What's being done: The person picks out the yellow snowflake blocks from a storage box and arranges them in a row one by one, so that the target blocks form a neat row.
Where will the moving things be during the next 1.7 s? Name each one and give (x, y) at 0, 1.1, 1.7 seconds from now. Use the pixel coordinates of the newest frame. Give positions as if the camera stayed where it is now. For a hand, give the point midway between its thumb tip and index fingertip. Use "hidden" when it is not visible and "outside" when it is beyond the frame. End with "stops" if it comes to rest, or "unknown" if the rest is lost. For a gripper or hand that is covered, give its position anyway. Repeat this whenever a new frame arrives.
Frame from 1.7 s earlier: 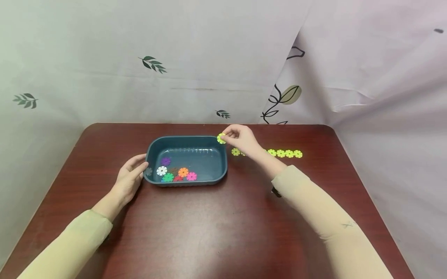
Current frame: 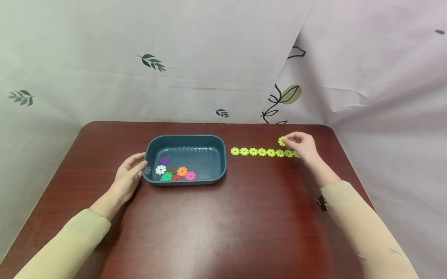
yellow snowflake block: (282, 141) (307, 153) (306, 153)
right hand: (282, 139) (307, 151) (307, 151)

